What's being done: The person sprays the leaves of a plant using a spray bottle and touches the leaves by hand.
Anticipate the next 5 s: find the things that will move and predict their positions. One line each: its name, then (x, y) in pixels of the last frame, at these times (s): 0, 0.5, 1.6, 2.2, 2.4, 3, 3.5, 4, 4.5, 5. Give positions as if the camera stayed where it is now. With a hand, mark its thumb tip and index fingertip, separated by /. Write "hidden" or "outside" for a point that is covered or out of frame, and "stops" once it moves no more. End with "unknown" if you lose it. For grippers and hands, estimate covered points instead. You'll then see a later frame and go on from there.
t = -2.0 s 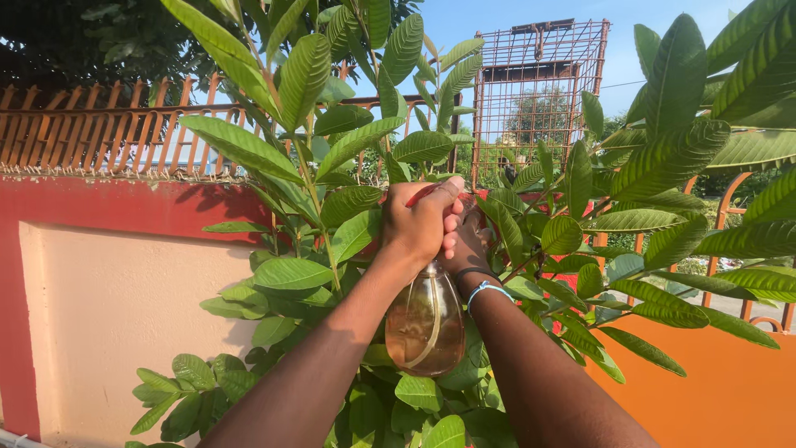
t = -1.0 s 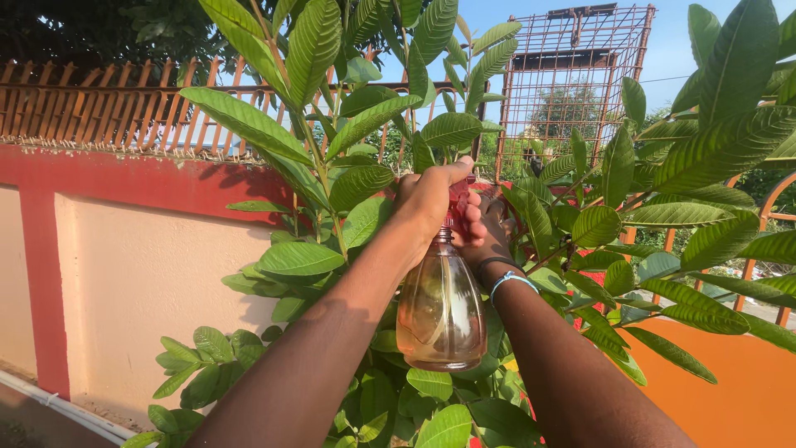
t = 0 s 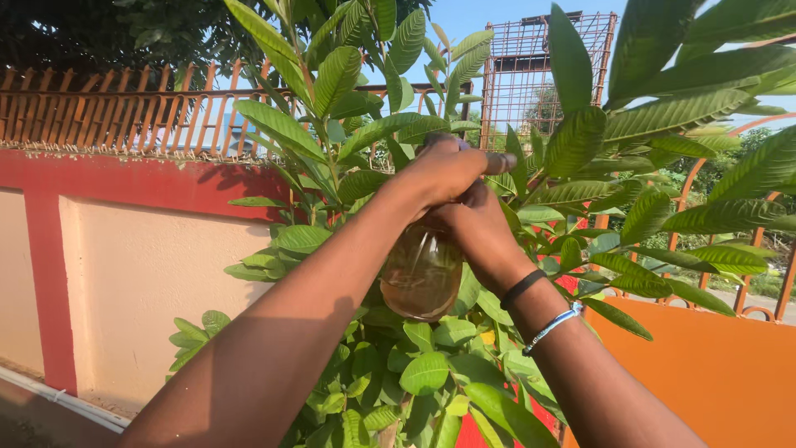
amber spray bottle with red trigger head: (425, 253) (570, 374) (566, 399) (622, 403) (620, 396) (611, 394) (598, 389) (602, 384) (580, 359) (580, 369)
left hand: (508, 151)/(477, 177) (492, 216)/(474, 210) (479, 276)/(465, 242) (489, 259)/(477, 226) (487, 257)/(471, 227) (480, 254)/(464, 242) (483, 257)/(474, 250) (493, 277)/(467, 264) (509, 301)/(474, 233) (610, 346)/(576, 320)
right hand: (431, 207)/(422, 189) (565, 326)/(568, 255) (588, 303)/(562, 324) (683, 292)/(612, 309) (660, 283)/(603, 294) (648, 311)/(605, 321) (644, 291)/(592, 312) (609, 269)/(571, 288) (544, 259)/(560, 270) (554, 260)/(559, 265)

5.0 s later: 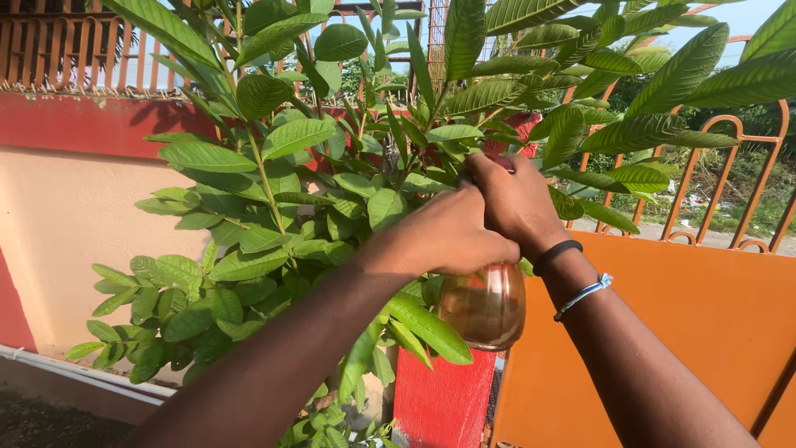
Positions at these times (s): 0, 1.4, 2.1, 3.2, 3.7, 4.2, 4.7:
amber spray bottle with red trigger head: (485, 276) (472, 255) (481, 265) (630, 276) (697, 305) (737, 351) (714, 386)
left hand: (505, 250)/(484, 232) (480, 200)/(474, 186) (503, 178)/(500, 183) (658, 185)/(609, 175) (598, 179)/(576, 182) (604, 172)/(584, 178) (609, 202)/(589, 203)
right hand: (468, 175)/(476, 182) (486, 295)/(485, 259) (489, 276)/(502, 205) (631, 241)/(623, 215) (745, 258)/(715, 238) outside/(773, 290) outside/(756, 317)

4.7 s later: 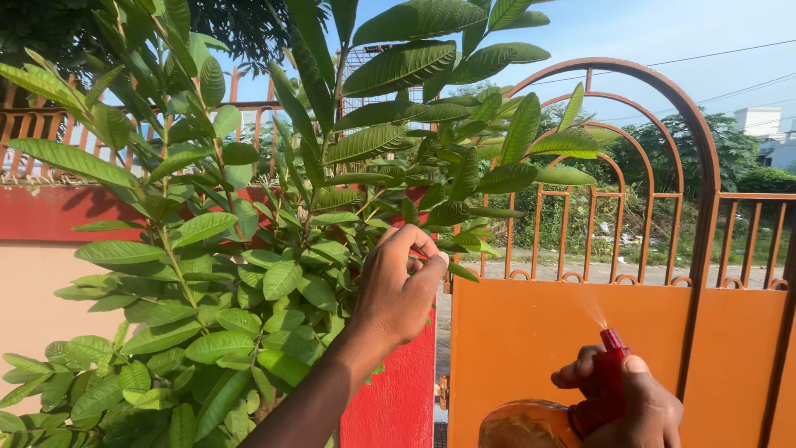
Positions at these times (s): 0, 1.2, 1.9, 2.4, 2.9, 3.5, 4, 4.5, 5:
amber spray bottle with red trigger head: (572, 413) (537, 416) (505, 388) (503, 388) (505, 395) (501, 420) (493, 423) (465, 439) outside
left hand: (442, 257)/(432, 259) (426, 274)/(399, 228) (405, 274)/(388, 244) (408, 271)/(391, 248) (412, 271)/(394, 245) (415, 272)/(406, 235) (398, 277)/(400, 246) (383, 294)/(392, 279) (148, 441)/(154, 416)
right hand: (638, 357)/(599, 348) (557, 414)/(524, 396) (525, 384)/(495, 403) (526, 373)/(489, 384) (525, 375)/(485, 384) (527, 369)/(499, 366) (514, 370)/(490, 364) (491, 378)/(457, 379) (429, 424)/(401, 426)

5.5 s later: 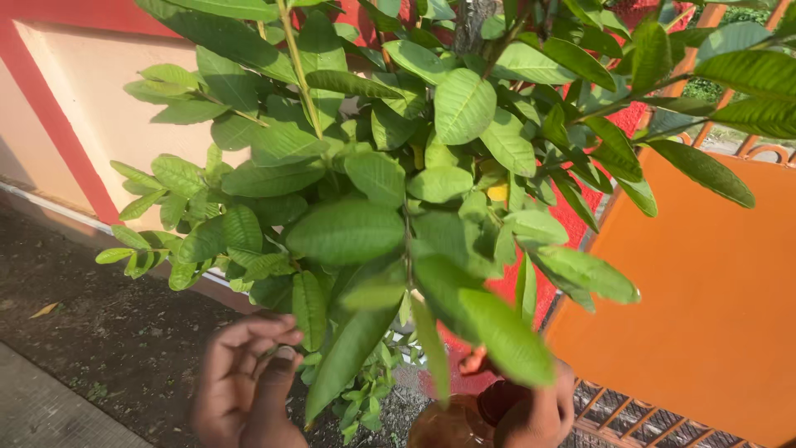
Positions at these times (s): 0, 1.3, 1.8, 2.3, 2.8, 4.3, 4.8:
amber spray bottle with red trigger head: (473, 413) (294, 387) (221, 362) (248, 337) (230, 322) (288, 343) (308, 371)
left hand: (284, 353)/(267, 329) (288, 354)/(332, 325) (234, 363)/(243, 330) (254, 334)/(270, 325) (236, 334)/(250, 304) (259, 339)/(291, 319) (238, 361)/(275, 332)
right hand: (535, 359)/(511, 344) (264, 367)/(301, 334) (260, 373)/(291, 352) (275, 353)/(283, 349) (269, 345)/(272, 348) (319, 353)/(337, 335) (353, 366)/(375, 341)

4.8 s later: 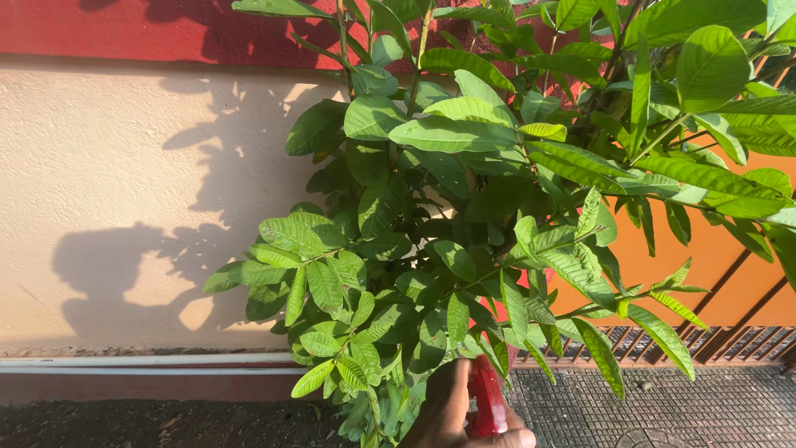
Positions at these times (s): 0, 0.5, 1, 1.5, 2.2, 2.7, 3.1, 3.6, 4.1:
amber spray bottle with red trigger head: (485, 408) (498, 421) (500, 426) (502, 428) (502, 429) (483, 416) (486, 420) outside outside
left hand: (510, 420)/(504, 377) (428, 363)/(416, 340) (452, 364)/(453, 335) (442, 365)/(447, 342) (437, 362)/(446, 341) (440, 371)/(440, 332) (435, 377)/(444, 341) (402, 396)/(408, 382) (349, 410)/(361, 404)
right hand: (481, 388)/(474, 358) (502, 406)/(505, 359) (501, 422)/(507, 372) (502, 432)/(503, 379) (499, 427)/(490, 392) (478, 421)/(467, 383) (479, 435)/(466, 388) outside/(450, 414) outside/(434, 439)

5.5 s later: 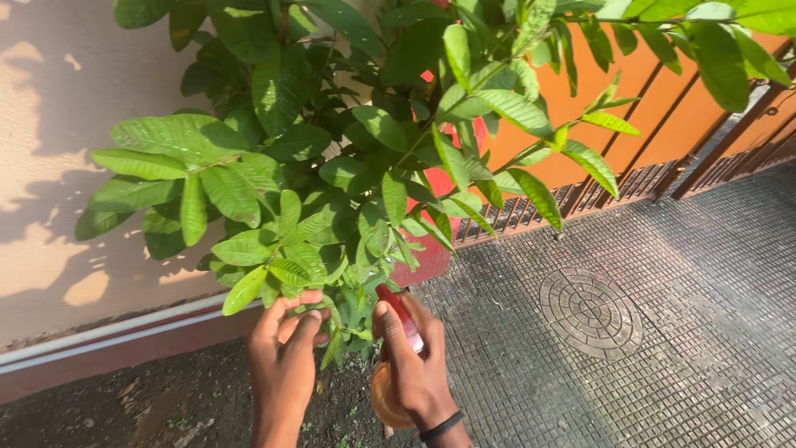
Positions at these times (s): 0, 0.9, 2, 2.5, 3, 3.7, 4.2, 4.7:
amber spray bottle with red trigger head: (396, 361) (411, 393) (361, 355) (353, 363) (362, 355) (361, 358) (338, 356) (315, 354)
left hand: (314, 314)/(317, 298) (341, 366)/(340, 375) (198, 303)/(161, 297) (255, 290)/(246, 264) (275, 273)/(275, 250) (238, 247)/(266, 243) (271, 287)/(281, 252) (281, 275)/(299, 252)
right hand: (382, 321)/(396, 302) (398, 331)/(387, 348) (370, 307)/(384, 288) (378, 287)/(378, 290) (387, 285)/(380, 281) (391, 297)/(390, 283) (364, 299)/(352, 305) (369, 302)/(347, 291)

